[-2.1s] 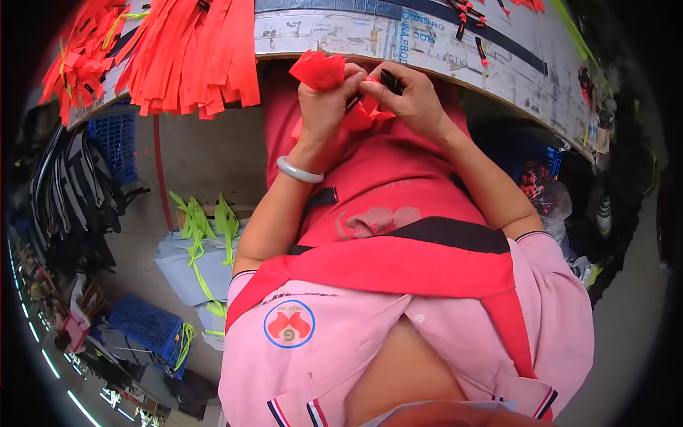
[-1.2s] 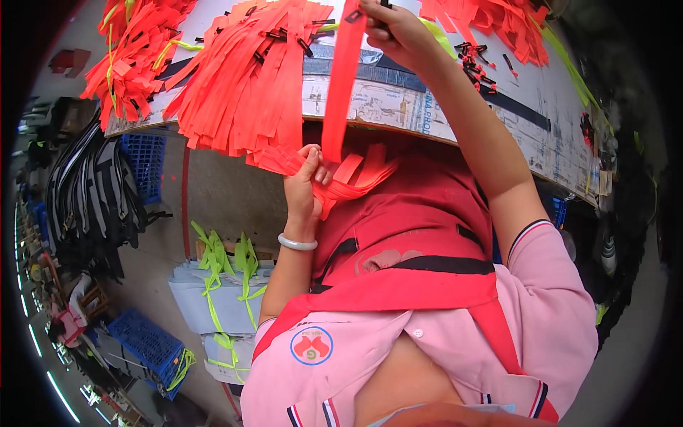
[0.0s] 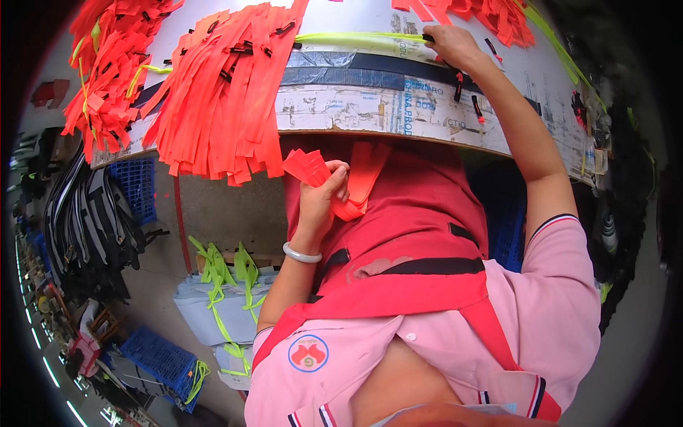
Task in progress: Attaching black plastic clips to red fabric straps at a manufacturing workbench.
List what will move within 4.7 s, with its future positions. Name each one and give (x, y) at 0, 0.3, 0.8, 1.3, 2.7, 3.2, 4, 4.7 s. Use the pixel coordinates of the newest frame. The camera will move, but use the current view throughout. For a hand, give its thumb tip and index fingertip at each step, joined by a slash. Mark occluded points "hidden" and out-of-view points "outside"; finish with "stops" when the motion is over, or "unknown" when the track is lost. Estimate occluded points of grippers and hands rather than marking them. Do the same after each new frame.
bundle of red fabric straps: (316, 174) (318, 165) (325, 159) (325, 163) (354, 185) (323, 157) (346, 197) (323, 175)
black plastic clip: hidden hidden hidden hidden hidden (356, 153) (367, 165) (367, 179)
handful of black plastic clips: (429, 38) (451, 36) (355, 153) (364, 139) (360, 149) (372, 160) (392, 176) (387, 177)
left hand: (343, 169)/(346, 167) (347, 166)/(350, 163) (355, 174)/(353, 165) (349, 168)/(352, 161) (363, 174)/(358, 159) (347, 158)/(346, 143) (363, 188)/(364, 173) (350, 177)/(354, 170)
right hand: (428, 43)/(429, 37) (433, 40)/(431, 36) (340, 168)/(341, 160) (344, 156)/(344, 156) (350, 162)/(355, 171) (351, 174)/(350, 169) (371, 145)/(353, 145) (370, 153)/(354, 150)

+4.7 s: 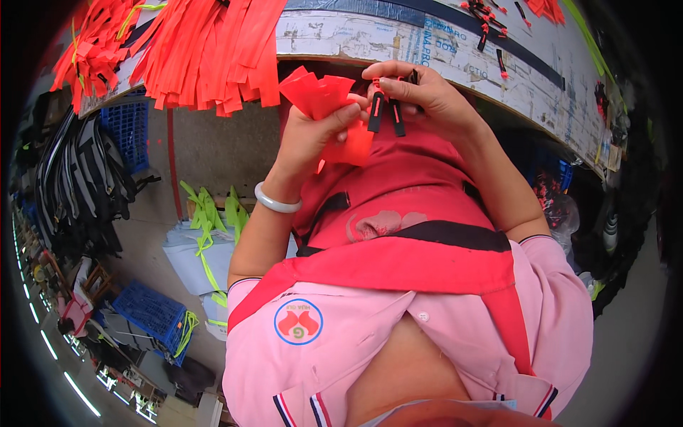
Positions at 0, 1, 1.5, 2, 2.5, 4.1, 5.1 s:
bundle of red fabric straps: (323, 102) (339, 110) (319, 100) (309, 96) (307, 96) (311, 109) (321, 109)
red fabric strap: hidden (360, 132) (354, 137) (364, 128) (360, 130) (349, 113) (357, 104)
black plastic clip: (376, 110) (382, 124) (365, 119) (349, 127) (346, 132) hidden (355, 133)
handful of black plastic clips: (399, 110) (396, 109) (416, 114) (404, 97) (400, 97) (390, 118) (390, 114)
left hand: (356, 107)/(360, 100) (362, 107)/(369, 99) (347, 101)/(345, 91) (341, 100)/(345, 95) (338, 104)/(343, 97) (343, 118)/(350, 104) (347, 111)/(357, 100)
right hand: (382, 80)/(362, 77) (369, 92)/(362, 93) (382, 90)/(374, 96) (370, 96)/(367, 101) (363, 111)/(368, 113) (354, 122)/(355, 107) (353, 115)/(357, 103)

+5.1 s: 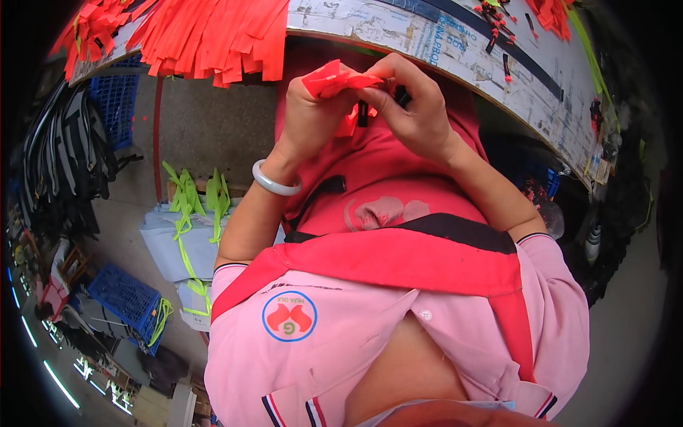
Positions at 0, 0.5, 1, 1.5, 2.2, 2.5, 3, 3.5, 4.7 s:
bundle of red fabric straps: (329, 84) (326, 77) (323, 77) (356, 68) (376, 72) (365, 61) (352, 54) (271, 47) (303, 78)
red fabric strap: (368, 83) (363, 76) (361, 72) (399, 101) (404, 100) (409, 95) (399, 88) (383, 10) outside
black plastic clip: (363, 112) (361, 109) (357, 108) (394, 87) (401, 81) (401, 87) (383, 89) (364, 54) outside
handful of black plastic clips: (401, 96) (397, 88) (393, 85) (422, 69) (426, 64) (428, 62) (418, 75) (402, 36) hidden
left hand: (356, 90)/(368, 80) (362, 89)/(366, 79) (356, 85)/(360, 73) (380, 66)/(388, 70) (396, 64)/(404, 66) (394, 63)/(394, 64) (385, 59)/(386, 58) (292, 26)/(297, 24) (324, 66)/(329, 66)
right hand: (364, 93)/(369, 82) (360, 91)/(367, 80) (355, 89)/(361, 80) (399, 62)/(398, 66) (400, 53)/(404, 56) (400, 53)/(407, 63) (388, 71)/(391, 75) (371, 32)/(367, 39) (315, 9)/outside

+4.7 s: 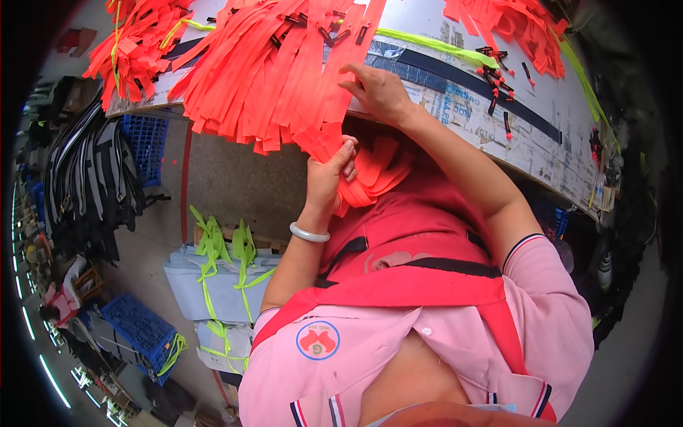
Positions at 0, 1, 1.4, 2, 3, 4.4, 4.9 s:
bundle of red fabric straps: (333, 153) (336, 154) (352, 150) (332, 149) (365, 137) (397, 169) (363, 151)
red fabric strap: (350, 69) (352, 88) (378, 96) stops
red fabric strap: hidden hidden hidden (501, 151) (408, 177) hidden (391, 190)
black plastic clip: (362, 35) (354, 49) (359, 48) (359, 48) (359, 48) hidden hidden
handful of black plastic clips: hidden hidden (399, 128) (569, 162) (437, 131) (418, 193) (420, 180)
left hand: (351, 143)/(354, 142) (357, 149)/(360, 146) (378, 156)/(379, 153) (360, 138)/(371, 133) (400, 147)/(399, 137) (405, 160)/(403, 153) (388, 158)/(391, 152)
right hand: (340, 86)/(342, 76) (339, 87)/(336, 81) (371, 133)/(369, 131) (540, 146)/(534, 144) (410, 134)/(411, 140) (391, 153)/(395, 167) (408, 145)/(393, 146)

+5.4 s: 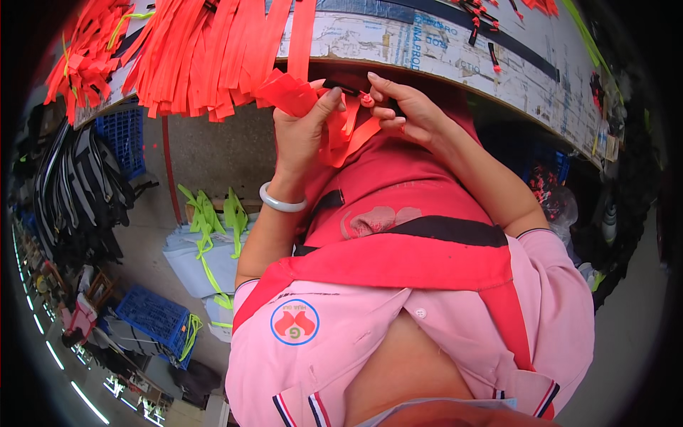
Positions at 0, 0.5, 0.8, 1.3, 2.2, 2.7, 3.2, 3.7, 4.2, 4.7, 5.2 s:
bundle of red fabric straps: (299, 100) (299, 114) (319, 123) (312, 110) (320, 111) (281, 97) (279, 98) (284, 98) (301, 111) (304, 112) (305, 105)
red fabric strap: (361, 137) (362, 137) (360, 138) (357, 137) (349, 143) (365, 125) (359, 125) (346, 116) (337, 114) (334, 110) (337, 101)
black plastic clip: (341, 88) (345, 99) (366, 101) (377, 101) (364, 124) (340, 116) (333, 124) (346, 126) (342, 127) (343, 125) (345, 120)
handful of black plastic clips: (395, 107) (397, 88) (399, 106) (400, 76) (380, 99) (391, 66) (383, 87) (382, 87) (381, 100) (379, 100) (379, 93)
left hand: (335, 92)/(332, 82) (342, 107)/(338, 95) (355, 119)/(358, 106) (348, 110)/(352, 101) (343, 110)/(344, 102) (327, 95)/(332, 85) (321, 98)/(332, 92) (327, 101)/(336, 96) (340, 108)/(343, 96) (342, 106)/(342, 99) (341, 99)/(345, 92)
right hand: (377, 75)/(374, 95) (377, 79)/(360, 86) (370, 84)/(358, 87) (369, 78)/(358, 79) (351, 97)/(350, 105) (356, 66)/(349, 68) (350, 98)/(350, 97) (350, 99)/(348, 102) (343, 111)/(345, 95) (343, 109)/(344, 97) (344, 102)/(345, 90)

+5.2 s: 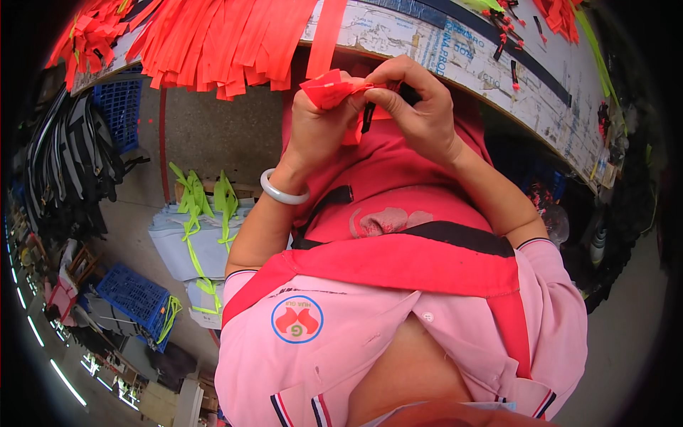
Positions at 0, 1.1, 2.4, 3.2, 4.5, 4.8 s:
bundle of red fabric straps: (328, 93) (343, 102) (389, 89) (341, 64) (332, 92) (337, 88)
red fabric strap: (363, 94) (366, 101) (416, 110) (394, 88) (302, 28) (302, 28)
black plastic clip: (368, 115) (367, 119) (411, 85) hidden hidden hidden
handful of black plastic clips: (409, 94) (406, 99) hidden (408, 113) (376, 79) (397, 71)
left hand: (367, 93)/(372, 86) (367, 101)/(369, 93) (406, 71)/(413, 72) (382, 65)/(383, 60) (362, 95)/(363, 91) (349, 90)/(366, 88)
right hand: (372, 96)/(375, 85) (369, 101)/(372, 90) (413, 59)/(418, 62) (386, 115)/(380, 99) (344, 83)/(341, 75) (366, 84)/(365, 85)

